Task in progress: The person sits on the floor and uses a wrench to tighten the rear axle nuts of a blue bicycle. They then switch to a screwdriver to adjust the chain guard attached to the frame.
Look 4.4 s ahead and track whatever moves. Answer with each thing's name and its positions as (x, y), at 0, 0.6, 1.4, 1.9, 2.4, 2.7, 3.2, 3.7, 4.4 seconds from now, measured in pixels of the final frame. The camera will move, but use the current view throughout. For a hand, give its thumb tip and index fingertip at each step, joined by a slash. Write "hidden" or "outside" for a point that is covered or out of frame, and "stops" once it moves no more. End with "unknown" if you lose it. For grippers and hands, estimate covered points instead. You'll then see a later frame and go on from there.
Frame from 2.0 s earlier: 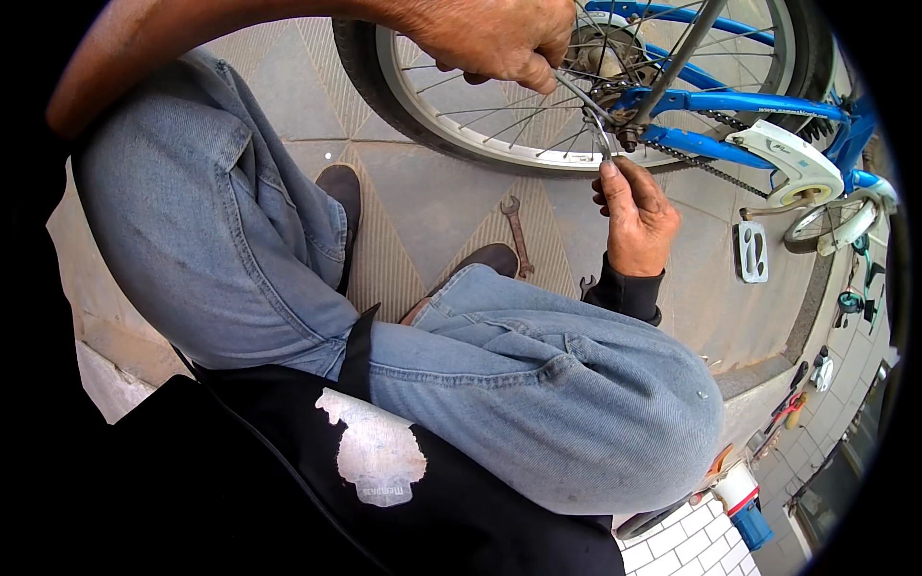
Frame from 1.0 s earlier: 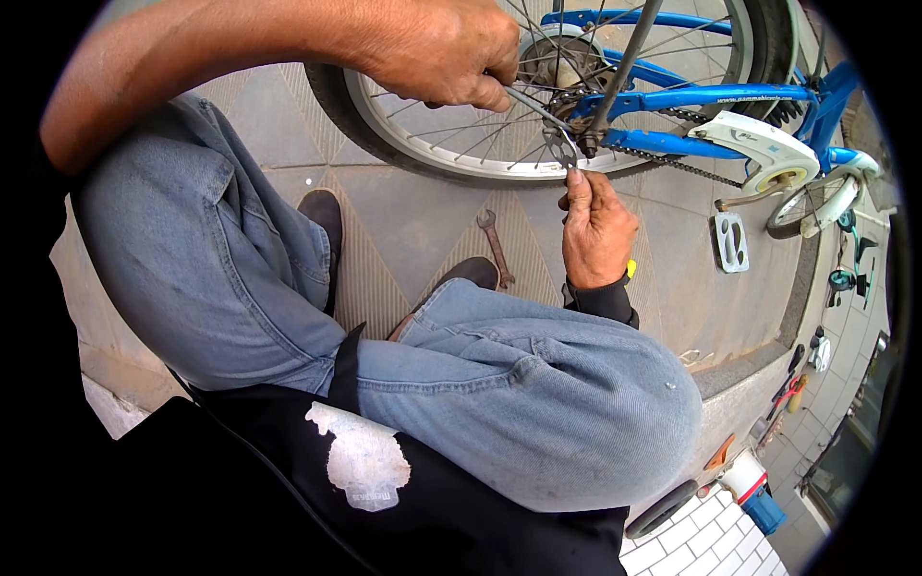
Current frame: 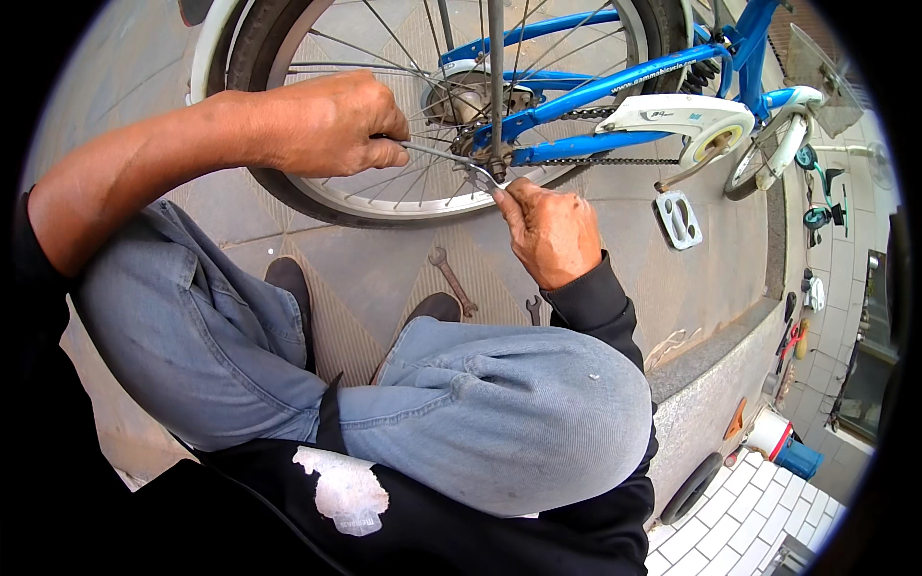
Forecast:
left hand: (392, 159)/(387, 141) (401, 153)/(391, 141) (404, 155)/(392, 140) (405, 155)/(391, 144) (408, 155)/(395, 142) (414, 158)/(395, 147) (401, 154)/(384, 143) stops
right hand: (502, 199)/(514, 201) (492, 217)/(492, 211) (486, 212)/(489, 204) (511, 210)/(514, 194) (487, 215)/(493, 201) (484, 212)/(484, 202) (513, 205)/(518, 191) (489, 212)/(487, 202) (520, 197)/(533, 202)

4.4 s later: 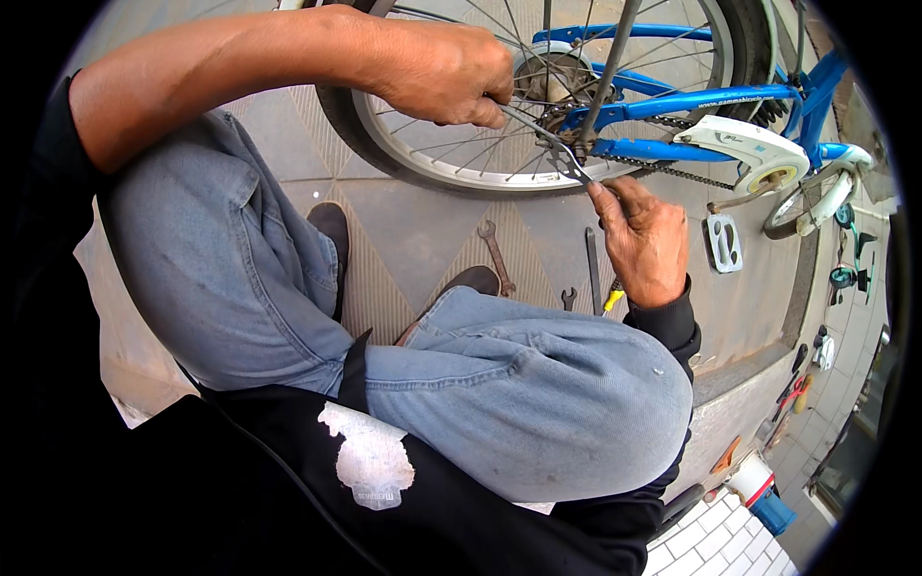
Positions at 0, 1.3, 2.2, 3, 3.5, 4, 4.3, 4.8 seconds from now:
flat silver multi-hole wrench: (576, 171) (575, 180) (585, 185) (569, 200) (573, 185) (562, 186) (584, 181) (560, 185)
left hand: (495, 121)/(476, 109) (499, 138)/(479, 119) (503, 140)/(484, 119) (496, 139)/(482, 121) (486, 135)/(465, 118) (494, 131)/(480, 112) stops
right hand: (595, 189)/(605, 196) (589, 215)/(588, 195) (603, 211)/(599, 192) (567, 217)/(559, 224) (582, 207)/(577, 194) (560, 206)/(561, 191) (594, 202)/(597, 187) (555, 208)/(548, 211)

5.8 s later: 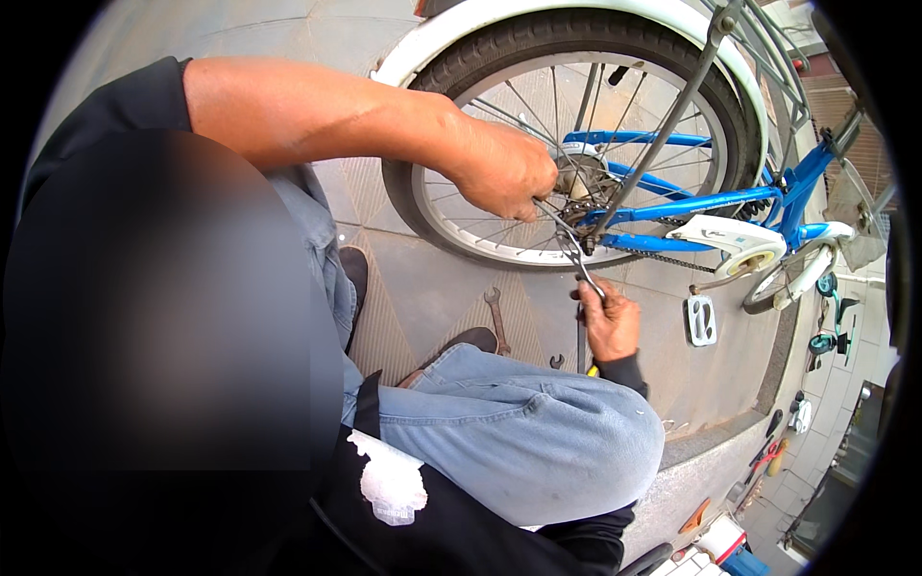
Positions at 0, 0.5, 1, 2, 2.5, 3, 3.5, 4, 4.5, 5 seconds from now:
flat silver multi-hole wrench: (581, 265) (567, 259) (583, 264) (577, 255) (559, 262) (570, 252) (575, 270) (569, 258) (573, 265) (527, 291)
right hand: (582, 288)/(577, 283) (565, 273)/(562, 282) (586, 278)/(588, 288) (580, 275)/(583, 268) (566, 256)/(547, 270) (579, 263)/(564, 265) (588, 262)/(564, 271) (575, 265)/(560, 261) (587, 261)/(564, 273) (546, 303)/(540, 299)

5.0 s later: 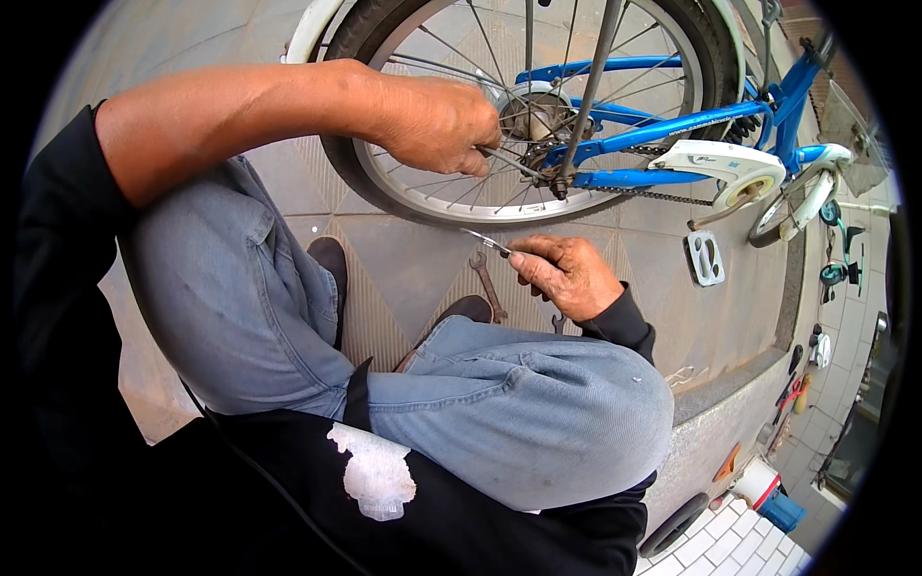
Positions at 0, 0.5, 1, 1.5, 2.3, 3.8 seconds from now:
flat silver multi-hole wrench: (498, 248) (527, 204) (514, 193) (515, 191) (528, 191) (536, 193)
right hand: (519, 256)/(515, 253) (535, 227)/(527, 213) (519, 214)/(509, 197) (518, 209)/(507, 192) (536, 207)/(522, 192) (546, 207)/(535, 211)

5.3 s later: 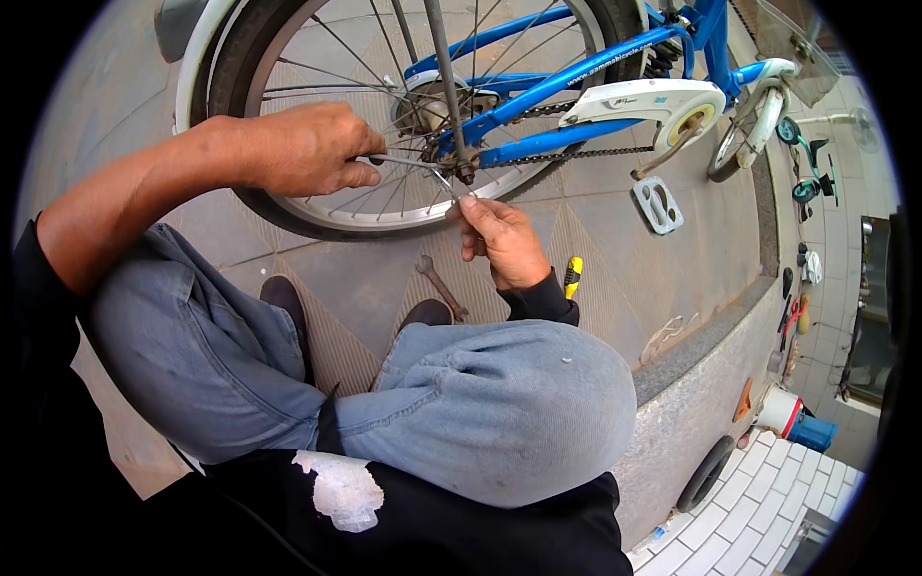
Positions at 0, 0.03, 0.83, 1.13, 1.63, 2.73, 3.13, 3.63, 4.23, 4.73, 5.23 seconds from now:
flat silver multi-hole wrench: (454, 194) (455, 196) (460, 193) (467, 196) (466, 199) (465, 204) (390, 263) (387, 301) stops
yellow-handled screwdriver: (572, 281) (572, 281) (572, 281) (572, 281) (572, 281) (572, 281) (572, 281) (572, 281) (572, 281) (572, 281) (595, 273)
left hand: (368, 181)/(372, 153) (369, 181)/(373, 154) (377, 182)/(360, 162) (377, 181)/(361, 161) (379, 182)/(366, 159) (377, 183)/(366, 160) (384, 174)/(370, 162) (364, 179)/(370, 150) (359, 189)/(372, 159) (359, 178)/(384, 145) (390, 198)/(407, 159)
right hand: (466, 200)/(450, 218) (467, 201)/(452, 220) (468, 210)/(454, 213) (478, 204)/(462, 211) (479, 205)/(462, 216) (483, 211)/(463, 220) (412, 278)/(411, 270) (405, 325)/(396, 300) (430, 326)/(426, 310) (563, 321)/(568, 319) (555, 292)/(572, 286)

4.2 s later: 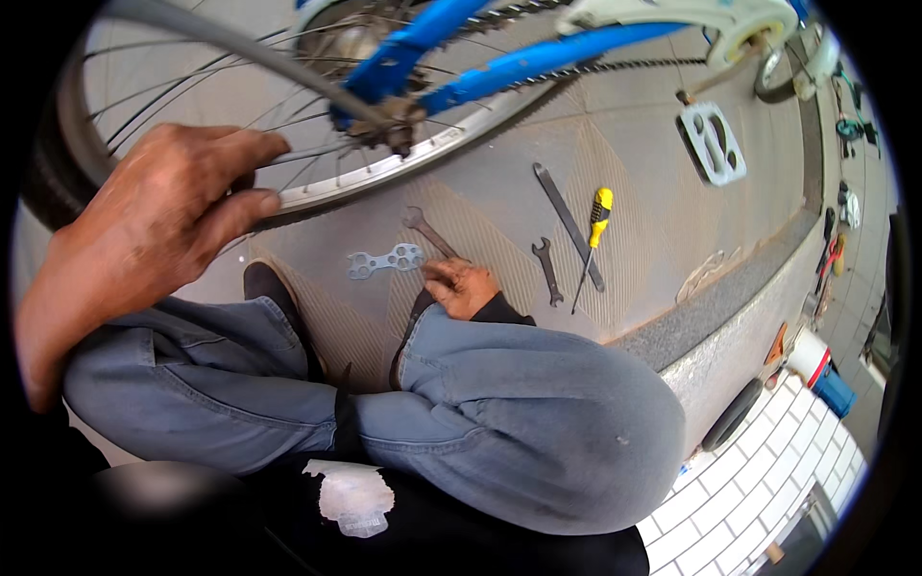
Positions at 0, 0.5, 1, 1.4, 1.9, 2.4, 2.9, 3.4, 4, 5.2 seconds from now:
yellow-handled screwdriver: (595, 238) (595, 238) (600, 221) (671, 257) (783, 275) (802, 279) (864, 366) (867, 345) (801, 304) (775, 256)
left hand: (255, 206)/(270, 149) (254, 186)/(280, 124) (304, 199)/(316, 133) (317, 207)/(343, 127) (569, 99)/(637, 20) outside outside outside outside outside
right hand: (433, 287)/(428, 266) (592, 265)/(599, 261) (584, 228)/(604, 219) (674, 253)/(677, 240) (779, 335)/(778, 284) (794, 330)/(793, 280) (832, 382)/(834, 328) (846, 365)/(845, 326) (809, 316)/(801, 290) (802, 297)/(771, 274)

